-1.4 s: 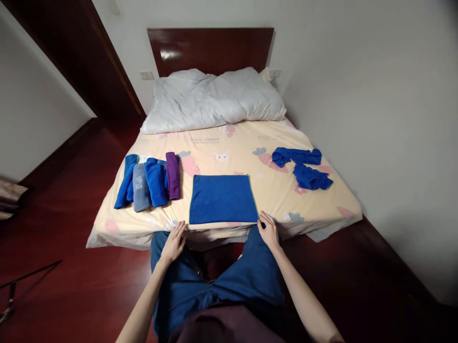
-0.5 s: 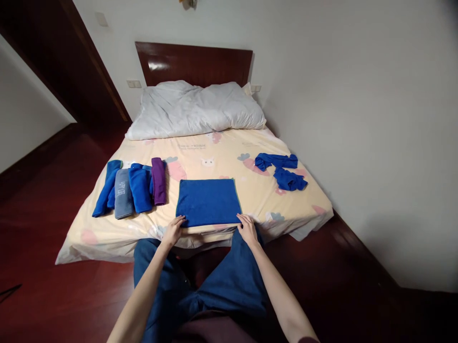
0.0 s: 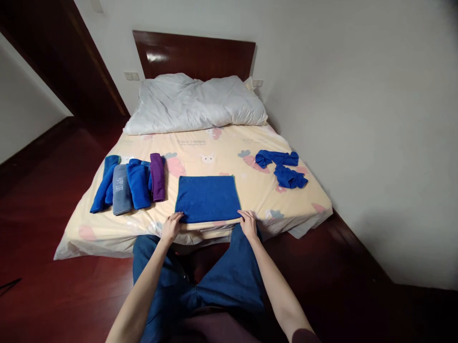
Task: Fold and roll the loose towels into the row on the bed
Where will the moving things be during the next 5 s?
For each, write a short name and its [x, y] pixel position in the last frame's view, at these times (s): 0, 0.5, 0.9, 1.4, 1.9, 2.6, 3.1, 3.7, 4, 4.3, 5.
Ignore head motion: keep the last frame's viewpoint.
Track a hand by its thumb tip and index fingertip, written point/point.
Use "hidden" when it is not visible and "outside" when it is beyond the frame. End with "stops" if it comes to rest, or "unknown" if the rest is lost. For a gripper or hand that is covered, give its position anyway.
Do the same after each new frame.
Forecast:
left hand: [177, 223]/[186, 215] [174, 223]/[181, 215] [177, 219]/[182, 213] [177, 215]/[177, 221] [177, 212]/[175, 220] [178, 210]/[176, 213] [182, 223]/[187, 213] [176, 221]/[183, 211] [175, 219]/[181, 212] [175, 213]/[177, 211] [176, 210]/[176, 209]
right hand: [243, 217]/[236, 211] [244, 218]/[235, 209] [243, 215]/[235, 208] [242, 212]/[242, 211] [242, 206]/[242, 210] [240, 206]/[241, 209] [240, 217]/[236, 209] [239, 216]/[233, 206] [242, 215]/[235, 206] [243, 212]/[241, 208] [243, 209]/[243, 208]

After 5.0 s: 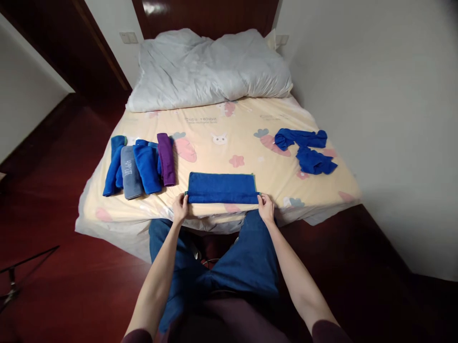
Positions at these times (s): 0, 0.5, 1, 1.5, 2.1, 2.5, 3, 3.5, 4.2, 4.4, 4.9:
left hand: [187, 195]/[187, 194] [188, 195]/[186, 192] [197, 203]/[200, 193] [191, 201]/[196, 190] [189, 193]/[189, 191] [187, 193]/[185, 191] [186, 196]/[185, 194] [190, 202]/[186, 194] [192, 197]/[193, 190] [190, 194]/[189, 191] [189, 192]/[186, 189]

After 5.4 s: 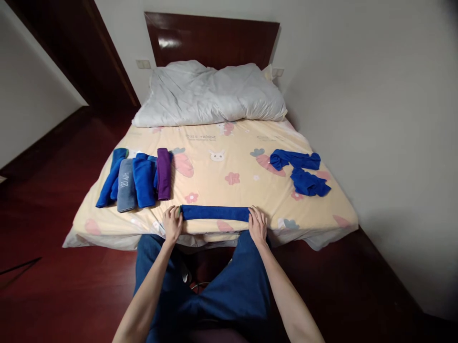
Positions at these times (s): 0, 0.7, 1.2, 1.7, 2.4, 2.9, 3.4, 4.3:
blue towel with green trim: [215, 212] [215, 213] [217, 212] [217, 209] [162, 183] [154, 179] [156, 178] [158, 183]
left hand: [182, 213]/[181, 206] [198, 233]/[196, 229] unknown
right hand: [250, 215]/[248, 207] [250, 218]/[245, 211] [238, 213]/[236, 207] [237, 219]/[232, 210] [163, 212]/[167, 206] [145, 204]/[147, 199] [144, 204]/[149, 197] [147, 200]/[154, 197]

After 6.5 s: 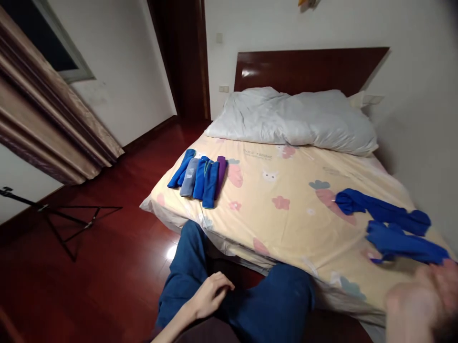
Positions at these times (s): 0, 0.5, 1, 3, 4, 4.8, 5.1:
thin blue towel: [404, 244] [258, 290] [221, 310] [194, 277] [288, 220] [306, 203] [304, 184]
left hand: [228, 286]/[236, 291] [263, 323]/[266, 312] [230, 319]/[237, 319] unknown
right hand: [415, 256]/[443, 259] [268, 322]/[274, 304] [259, 310]/[252, 310] [286, 328]/[280, 327] outside outside [434, 236]/[425, 232]

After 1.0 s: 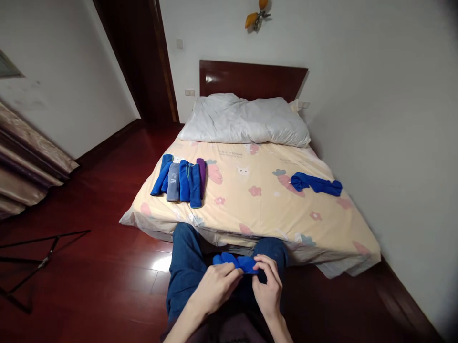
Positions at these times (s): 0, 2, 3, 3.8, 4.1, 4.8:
thin blue towel: [238, 263] [207, 260] [267, 198] [274, 186] [271, 173] [259, 196]
right hand: [257, 267]/[252, 269] [275, 277]/[271, 279] [370, 230]/[367, 229] [352, 186]/[350, 186] [341, 193]/[338, 192] [323, 231]/[319, 228]

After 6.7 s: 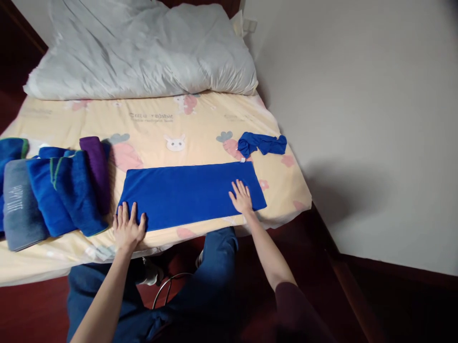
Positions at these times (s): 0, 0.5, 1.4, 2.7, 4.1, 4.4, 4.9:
left hand: [144, 216]/[135, 202] [142, 216]/[133, 204] [190, 184]/[188, 173] [167, 207]/[166, 193] stops
right hand: [231, 193]/[234, 182] [249, 194]/[252, 184] [249, 193]/[252, 183] [197, 187]/[197, 176] [252, 159]/[250, 158] [234, 170]/[232, 162] [245, 165]/[247, 158]

